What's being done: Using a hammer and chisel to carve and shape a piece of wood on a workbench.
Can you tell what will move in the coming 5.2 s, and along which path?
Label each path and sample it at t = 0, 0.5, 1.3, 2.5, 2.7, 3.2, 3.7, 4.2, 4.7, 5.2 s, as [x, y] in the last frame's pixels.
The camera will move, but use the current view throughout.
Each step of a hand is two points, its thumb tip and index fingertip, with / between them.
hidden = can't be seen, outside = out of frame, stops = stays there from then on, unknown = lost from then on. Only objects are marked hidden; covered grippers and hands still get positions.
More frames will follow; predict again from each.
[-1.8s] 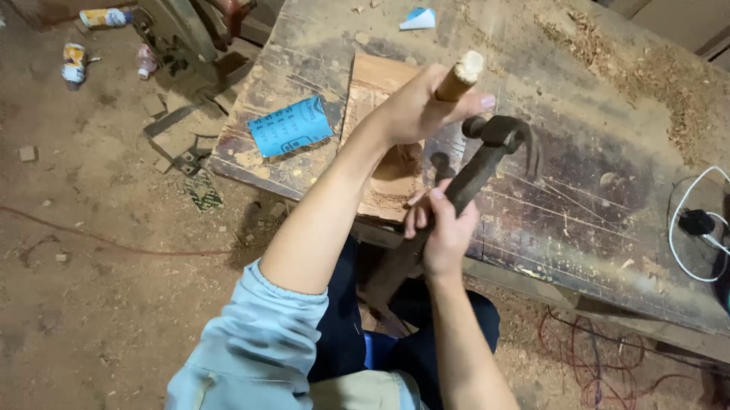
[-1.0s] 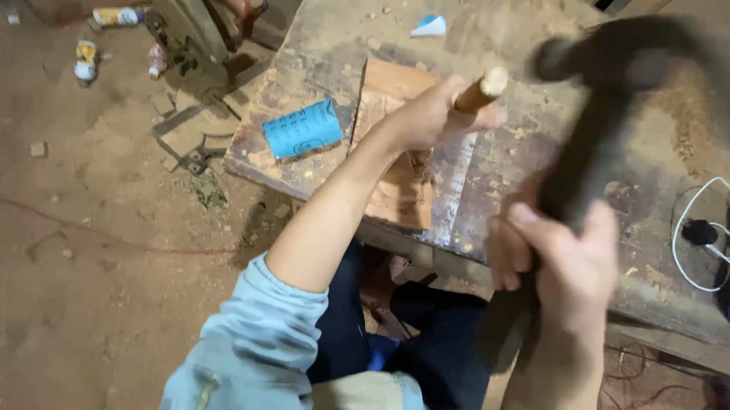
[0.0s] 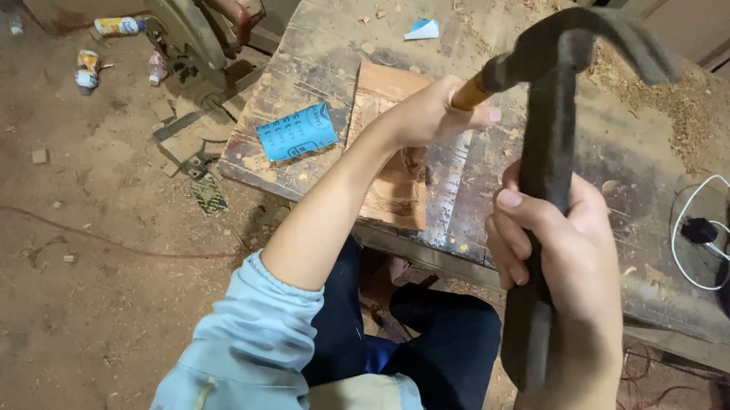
claw hammer: [547, 159] [645, 190] [600, 141] [604, 166] [613, 184] [590, 184] [578, 186] [580, 179] [611, 179] [659, 197]
wooden-handled chisel: [464, 99] [469, 97] [477, 82] [483, 98] [475, 84] [467, 44] [466, 46] [489, 85] [496, 108] [497, 104]
left hand: [499, 117]/[460, 125] [503, 119]/[470, 123] [507, 109]/[470, 119] [526, 111]/[494, 123] [518, 86]/[493, 108] [498, 52]/[471, 65] [490, 62]/[482, 73] [514, 97]/[495, 117] [503, 132]/[491, 134] [513, 123]/[492, 131]
right hand: [499, 195]/[511, 204] [572, 218]/[569, 218] [547, 175]/[557, 203] [550, 197]/[559, 219] [560, 208]/[573, 235] [542, 209]/[546, 226] [536, 205]/[541, 219] [532, 203]/[540, 222] [560, 210]/[569, 231] [591, 219]/[595, 252]

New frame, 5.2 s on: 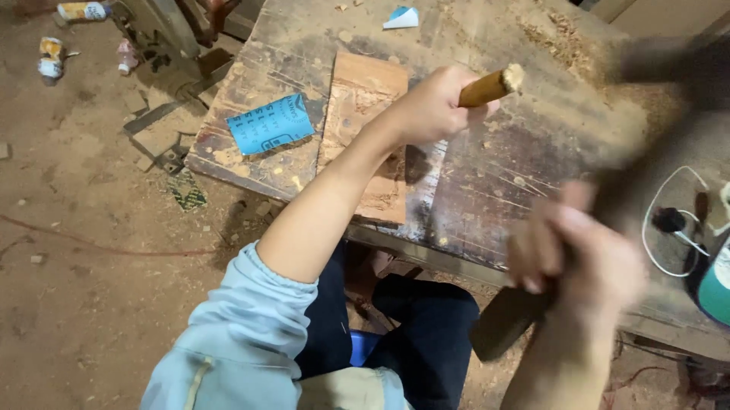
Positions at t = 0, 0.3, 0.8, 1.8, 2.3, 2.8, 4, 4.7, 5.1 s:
claw hammer: [625, 188] [587, 169] [585, 172] [538, 184] [548, 186] [598, 180] [656, 158] [470, 189] [446, 200]
wooden-handled chisel: [472, 95] [473, 93] [467, 85] [456, 37] [453, 56] [458, 73] [455, 80] [456, 80] [445, 80]
left hand: [489, 115]/[468, 122] [499, 105]/[470, 120] [499, 94]/[463, 118] [474, 59]/[464, 62] [480, 59]/[456, 84] [479, 81]/[454, 97] [470, 93]/[454, 113] [468, 96]/[444, 106] [476, 87]/[435, 110]
right hand: [560, 211]/[564, 243] [534, 198]/[554, 232] [524, 204]/[533, 222] [494, 209]/[507, 234] [498, 215]/[510, 246] [535, 207]/[534, 217] [575, 181]/[589, 204] [440, 190]/[439, 215] [413, 206]/[415, 233]

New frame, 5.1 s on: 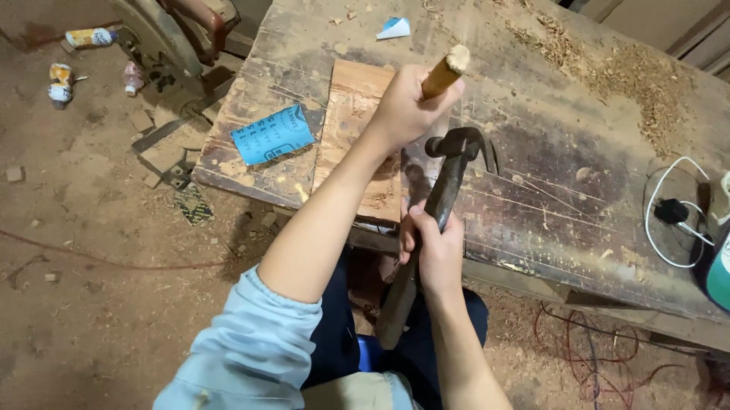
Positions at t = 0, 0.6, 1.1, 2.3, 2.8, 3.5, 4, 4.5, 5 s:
claw hammer: [443, 199] [436, 201] [437, 199] [506, 186] [592, 153] [473, 172] [437, 187] [444, 185] [444, 186]
wooden-handled chisel: [435, 84] [429, 49] [418, 31] [437, 81] [438, 88] [438, 77] [435, 47] [418, 39] [430, 38]
left hand: [465, 89]/[427, 114] [462, 57]/[431, 79] [449, 43]/[430, 64] [468, 88]/[446, 111] [468, 94]/[441, 117] [470, 84]/[443, 105] [467, 62]/[440, 83] [442, 54]/[440, 60] [466, 50]/[436, 69]
right hand: [411, 207]/[415, 233] [406, 210]/[411, 241] [406, 209]/[410, 245] [453, 198]/[459, 223] [511, 182]/[520, 234] [431, 187]/[441, 217] [407, 186]/[397, 204] [412, 187]/[411, 211] [410, 187]/[405, 203]

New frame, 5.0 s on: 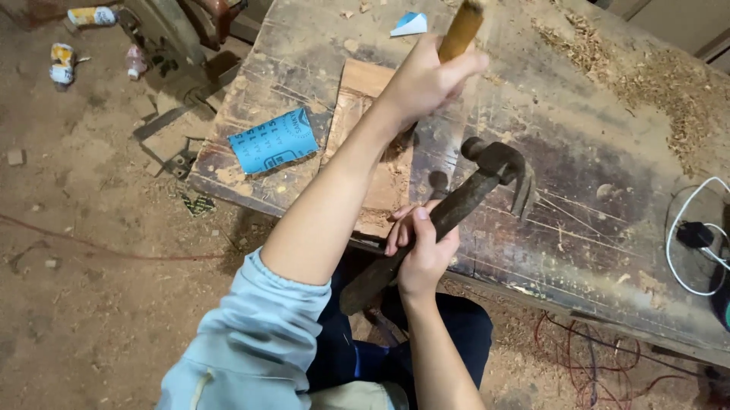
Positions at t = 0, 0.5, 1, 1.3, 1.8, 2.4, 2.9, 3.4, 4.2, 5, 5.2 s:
claw hammer: [456, 208] [455, 210] [582, 141] [665, 158] [617, 131] [465, 204] [461, 207] [461, 210] [566, 160] [477, 215] [457, 202]
wooden-handled chisel: [452, 47] [480, 74] [478, 80] [477, 82] [475, 79] [456, 53] [445, 40] [480, 90] [478, 95] [470, 64] [466, 55]
left hand: [491, 62]/[456, 81] [508, 94]/[485, 102] [507, 101]/[487, 106] [506, 105]/[484, 106] [503, 98]/[478, 108] [481, 73]/[469, 78] [483, 60]/[450, 71] [504, 115]/[490, 100] [503, 128]/[488, 123] [498, 90]/[463, 106] [490, 84]/[470, 87]
right hand: [420, 207]/[413, 224] [421, 207]/[417, 226] [512, 161]/[526, 190] [600, 156]/[604, 158] [559, 158]/[560, 174] [424, 215]/[428, 226] [419, 214]/[421, 228] [421, 215]/[421, 228] [526, 182]/[522, 205] [431, 221]/[428, 242] [415, 210]/[410, 237]

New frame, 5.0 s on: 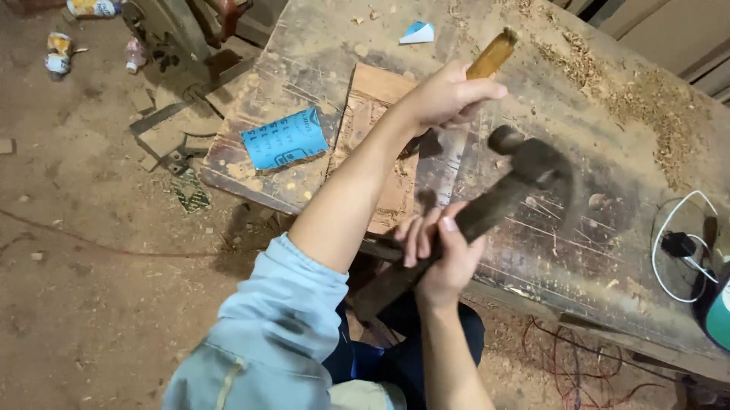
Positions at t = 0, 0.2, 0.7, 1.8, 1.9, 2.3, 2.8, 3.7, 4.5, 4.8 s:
claw hammer: [485, 212] [465, 200] [462, 208] [479, 212] [534, 218] [581, 180] [586, 168] [461, 226] stops
wooden-handled chisel: [479, 71] [474, 62] [472, 60] [484, 98] [486, 101] [487, 108] [491, 102] [477, 85] [487, 92] [486, 79]
left hand: [505, 96]/[471, 110] [496, 91]/[476, 92] [490, 92]/[477, 93] [508, 131]/[498, 118] [506, 137]/[474, 138] [501, 142]/[478, 141] [505, 140]/[482, 136] [498, 86]/[479, 114] [525, 104]/[501, 118] [521, 87]/[491, 103]
right hand: [441, 217]/[437, 236] [424, 206]/[418, 233] [420, 211]/[413, 232] [438, 219]/[435, 240] [487, 225]/[480, 244] [531, 191]/[529, 210] [545, 181]/[552, 210] [428, 231]/[420, 250] stops

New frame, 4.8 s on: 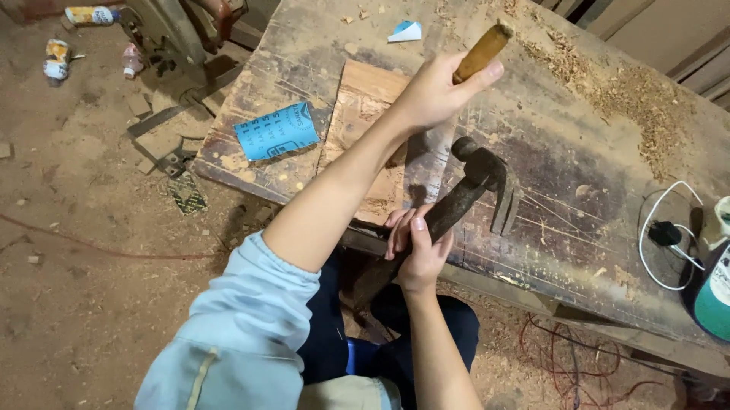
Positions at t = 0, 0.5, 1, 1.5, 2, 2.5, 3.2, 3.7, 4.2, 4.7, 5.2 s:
claw hammer: [448, 212] [448, 213] [448, 213] [446, 216] [447, 213] [444, 212] [447, 211] [455, 201] [501, 159] [505, 143] [534, 146]
wooden-handled chisel: [467, 69] [440, 72] [436, 77] [416, 71] [381, 83] [393, 88] [405, 93] [425, 97] [428, 97] [429, 98] [433, 100]
left hand: [499, 76]/[473, 94] [475, 73]/[444, 95] [469, 77]/[448, 100] [451, 71]/[428, 98] [411, 50]/[408, 101] [427, 69]/[417, 114] [449, 82]/[421, 119] [456, 98]/[426, 124] [455, 108]/[432, 128] [460, 94]/[432, 123] [462, 104]/[433, 125]
right hand: [416, 213]/[408, 239] [414, 214]/[405, 240] [415, 215]/[408, 237] [416, 215]/[407, 239] [416, 218]/[407, 239] [415, 216]/[405, 236] [417, 216]/[408, 234] [426, 209]/[416, 229] [467, 182]/[453, 219] [467, 167]/[482, 226] [487, 178]/[493, 202]

